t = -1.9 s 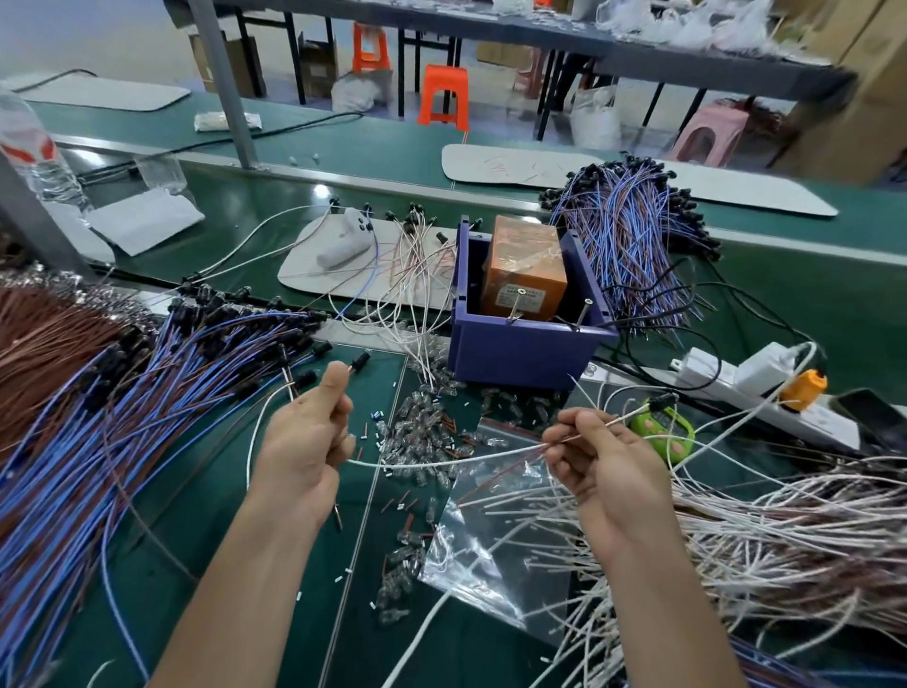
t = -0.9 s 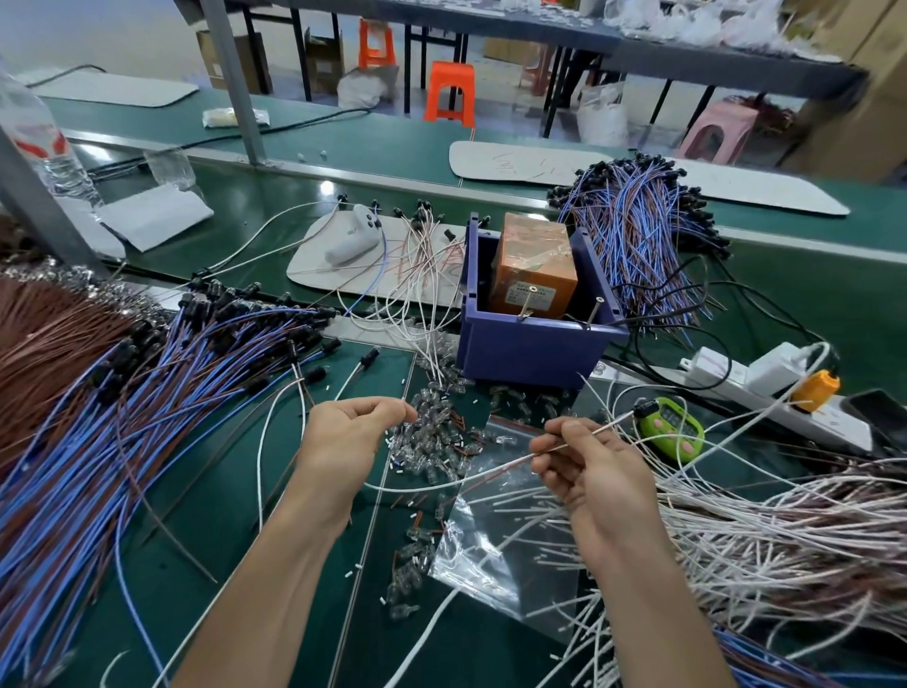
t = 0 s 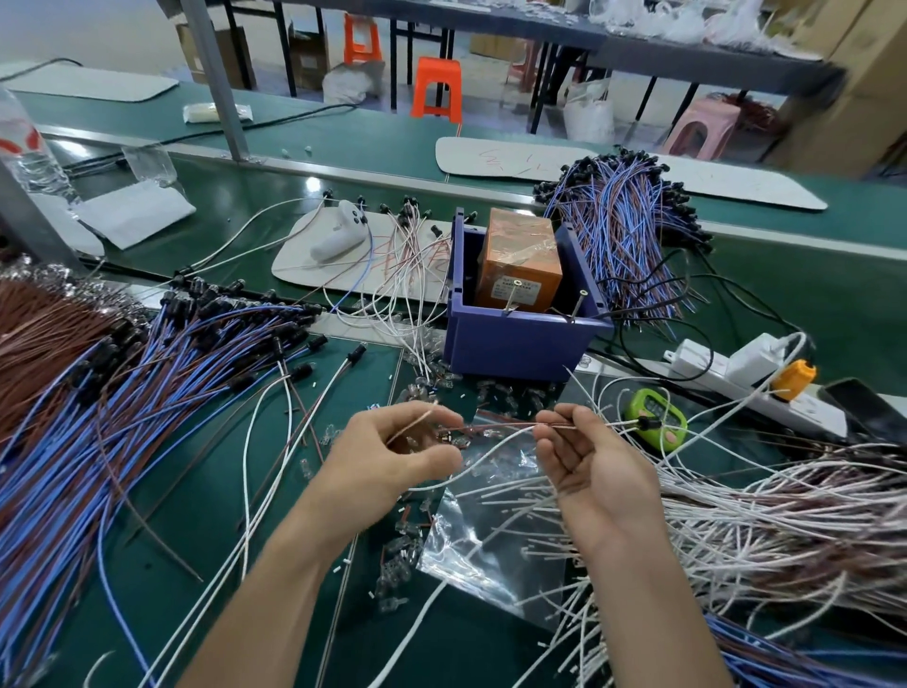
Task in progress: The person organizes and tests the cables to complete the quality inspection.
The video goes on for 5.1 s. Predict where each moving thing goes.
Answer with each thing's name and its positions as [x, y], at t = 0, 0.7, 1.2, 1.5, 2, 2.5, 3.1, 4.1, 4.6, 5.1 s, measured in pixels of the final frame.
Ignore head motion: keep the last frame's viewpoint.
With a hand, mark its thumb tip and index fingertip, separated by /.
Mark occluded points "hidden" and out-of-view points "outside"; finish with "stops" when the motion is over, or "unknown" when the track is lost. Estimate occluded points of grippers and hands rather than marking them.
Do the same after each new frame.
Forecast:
white and brown cable with black indicator lamp: [479, 461] [489, 532] [490, 526] [491, 544] [480, 556] [524, 511] [553, 428] [560, 414] [547, 462] [639, 467]
left hand: [461, 455]/[463, 427] [470, 417]/[472, 427] [421, 381]/[463, 415] [474, 402]/[478, 437] [414, 381]/[464, 433] [455, 393]/[454, 401] [487, 328]/[503, 312] [484, 307]/[488, 313] [458, 352]/[458, 343] [643, 470]/[644, 437]
right hand: [571, 411]/[548, 408] [473, 449]/[471, 445] [503, 421]/[495, 423] [471, 431]/[473, 424] [482, 431]/[471, 434] [569, 402]/[573, 392] [614, 354]/[627, 356] [603, 338]/[607, 336] [626, 379]/[624, 383] [687, 425]/[635, 451]

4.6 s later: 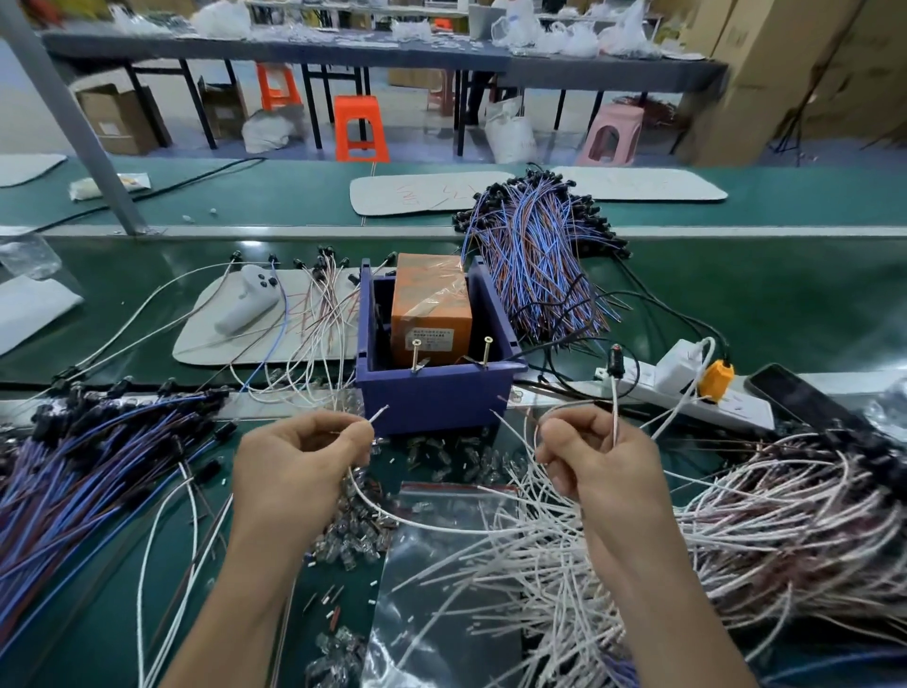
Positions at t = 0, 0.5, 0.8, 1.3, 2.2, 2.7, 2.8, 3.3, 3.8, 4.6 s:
white and brown cable with black indicator lamp: [475, 532] [562, 527] [647, 550] [731, 536] hidden hidden hidden hidden hidden hidden
white and brown cable with black indicator lamp: [204, 559] [204, 559] [204, 559] [204, 559] [204, 559] [204, 559] [201, 606] [197, 554] [169, 623] [309, 474]
left hand: [368, 423]/[365, 416] [561, 537]/[560, 496] [613, 547]/[652, 552] [672, 542]/[703, 565] [404, 483]/[424, 490] [178, 565]/[166, 573] [181, 572]/[170, 571] [165, 555]/[172, 554] [172, 560]/[168, 552] [307, 487]/[321, 476]
right hand: [546, 422]/[541, 430] [606, 468]/[559, 506] [681, 479]/[638, 511] [816, 475]/[797, 547] [428, 501]/[433, 544] [265, 519]/[215, 519] [267, 513]/[209, 515] [263, 477]/[221, 493] [309, 451]/[292, 466] [307, 464]/[288, 473]

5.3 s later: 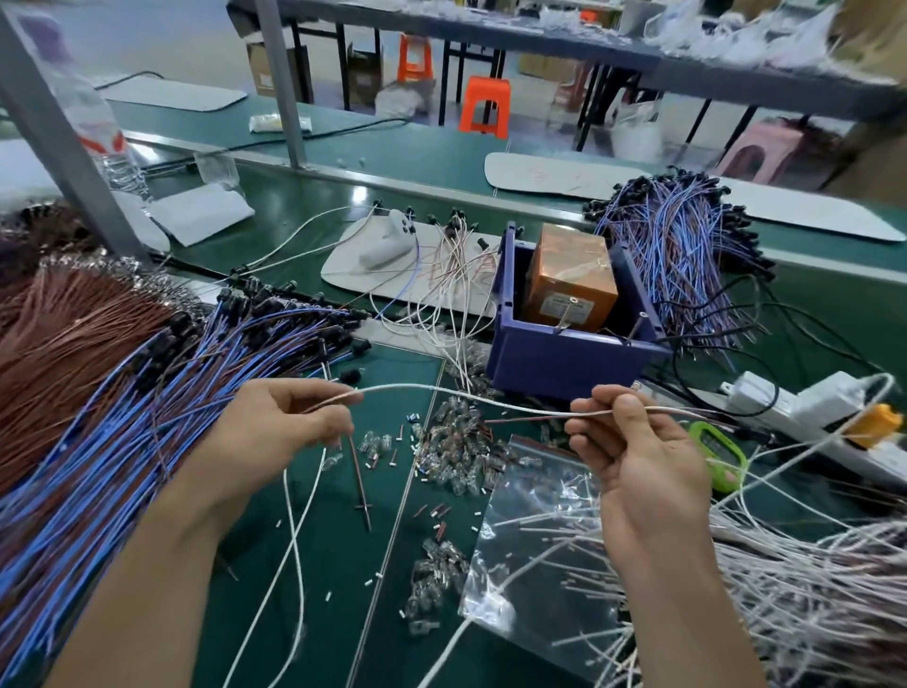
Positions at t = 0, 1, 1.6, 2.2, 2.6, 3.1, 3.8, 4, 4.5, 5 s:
white and brown cable with black indicator lamp: [475, 399] [499, 492] [526, 545] [524, 586] [524, 597] [530, 606] [531, 607] [526, 620] [526, 602] [543, 593]
left hand: [354, 426]/[359, 394] [485, 415]/[499, 412] [504, 428]/[518, 418] [488, 411]/[503, 410] [482, 406]/[482, 402] [534, 447]/[529, 472] [481, 412]/[527, 424] [506, 413]/[555, 410] [531, 442]/[553, 440] [522, 453]/[531, 435]
right hand: [620, 398]/[594, 396] [580, 436]/[566, 424] [590, 440]/[571, 448] [517, 467]/[516, 472] [543, 454]/[542, 467] [522, 463]/[534, 452] [556, 446]/[555, 436] [508, 467]/[515, 456] [520, 445]/[525, 446] [585, 432]/[565, 428]

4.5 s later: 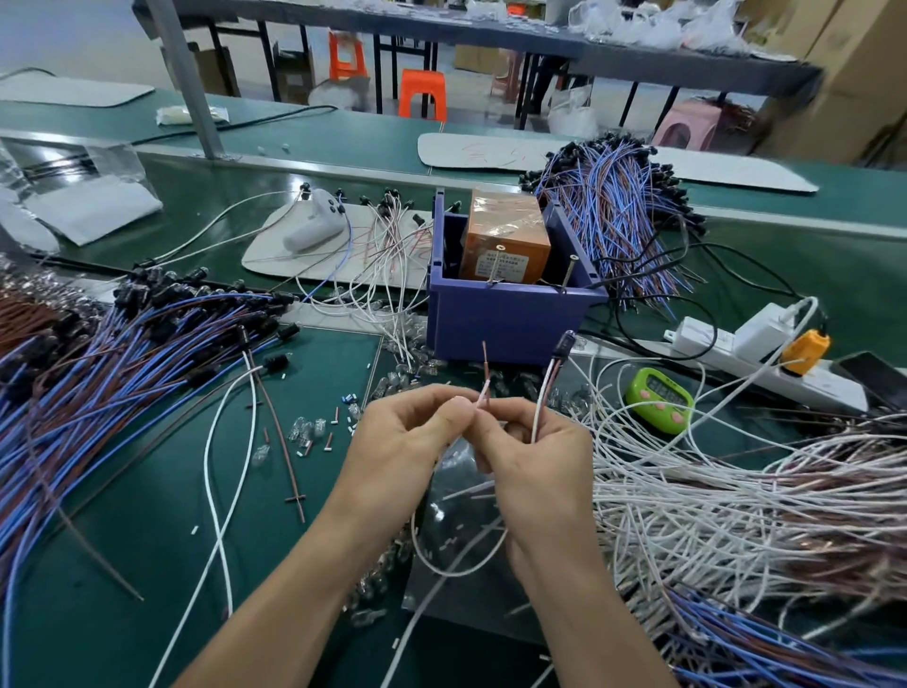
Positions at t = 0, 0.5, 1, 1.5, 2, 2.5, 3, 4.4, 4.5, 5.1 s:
white and brown cable with black indicator lamp: [475, 569] [491, 556] [559, 413] [545, 406] [548, 410] [546, 405] [552, 401] [716, 459] [740, 460] [769, 494]
left hand: [469, 400]/[491, 394] [463, 415]/[468, 393] [462, 309]/[472, 279] [448, 296]/[458, 279] [445, 308]/[452, 303] [451, 294]/[456, 285] [454, 294]/[460, 288] [677, 475]/[714, 440] [691, 460]/[722, 450] [692, 487]/[707, 475]
right hand: [459, 407]/[464, 406] [524, 383]/[501, 379] [602, 307]/[604, 314] [577, 327]/[580, 333] [590, 319]/[593, 327] [584, 321]/[587, 329] [595, 312]/[596, 323] [841, 408]/[723, 445] [877, 416]/[776, 459] outside

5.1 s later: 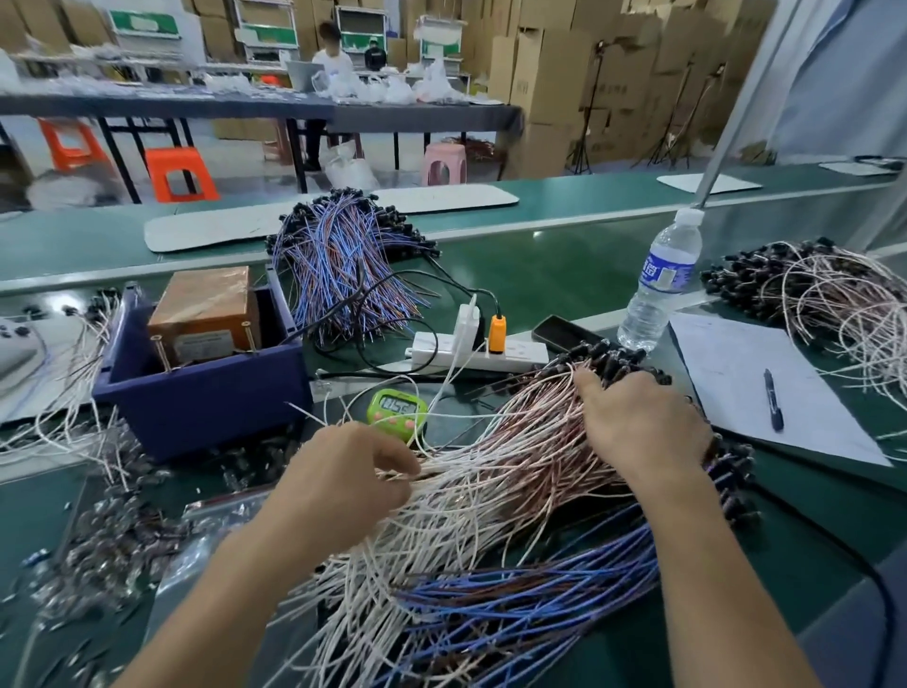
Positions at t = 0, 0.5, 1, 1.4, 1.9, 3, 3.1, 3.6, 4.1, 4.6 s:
left hand: [415, 483]/[422, 468] [473, 427]/[473, 404] [506, 437]/[492, 418] [510, 449]/[516, 419] [523, 474]/[507, 446] outside outside outside outside [99, 514]/[113, 488]
right hand: [582, 360]/[622, 402] [532, 340]/[517, 351] [533, 348]/[517, 359] [548, 372]/[519, 398] [490, 396]/[506, 425] outside outside outside outside [110, 432]/[73, 456]

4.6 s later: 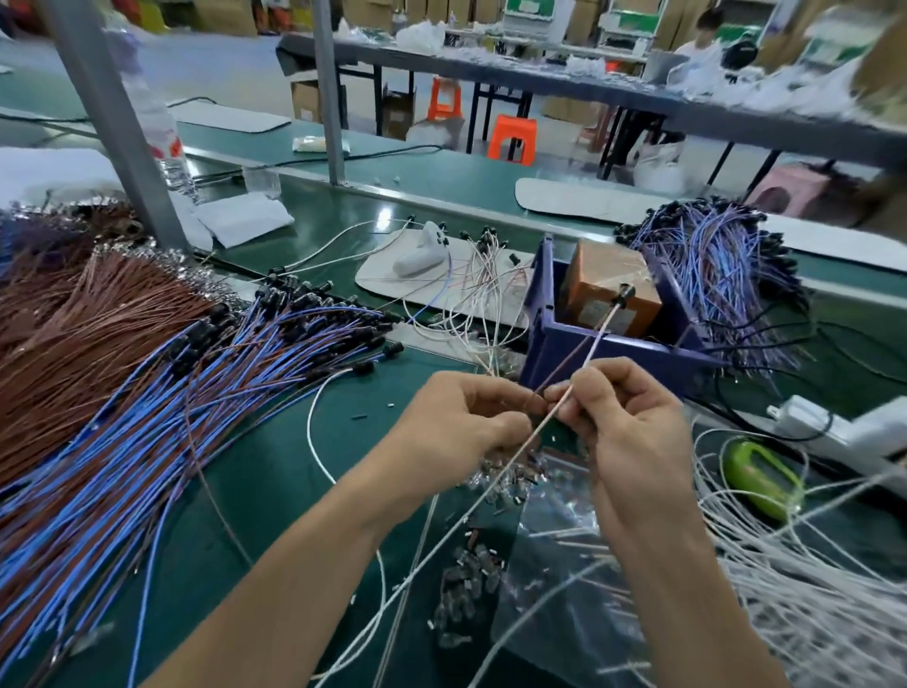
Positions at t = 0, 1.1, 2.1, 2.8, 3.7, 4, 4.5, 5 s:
white and brown cable with black indicator lamp: [475, 504] [552, 470] [569, 445] [593, 626] [597, 639] [601, 628] [605, 638] [606, 635]
left hand: [521, 425]/[543, 412] [548, 464]/[565, 447] [439, 363]/[448, 380] [545, 441]/[549, 440] [552, 479]/[563, 471] [533, 469]/[544, 467] [554, 455]/[556, 452] [539, 457]/[544, 448]
right hand: [574, 369]/[569, 381] [568, 466]/[549, 430] [614, 453]/[611, 442] [580, 483]/[567, 485] [576, 474]/[576, 460] [605, 465]/[601, 480] [589, 482]/[556, 473] [718, 498]/[762, 592]

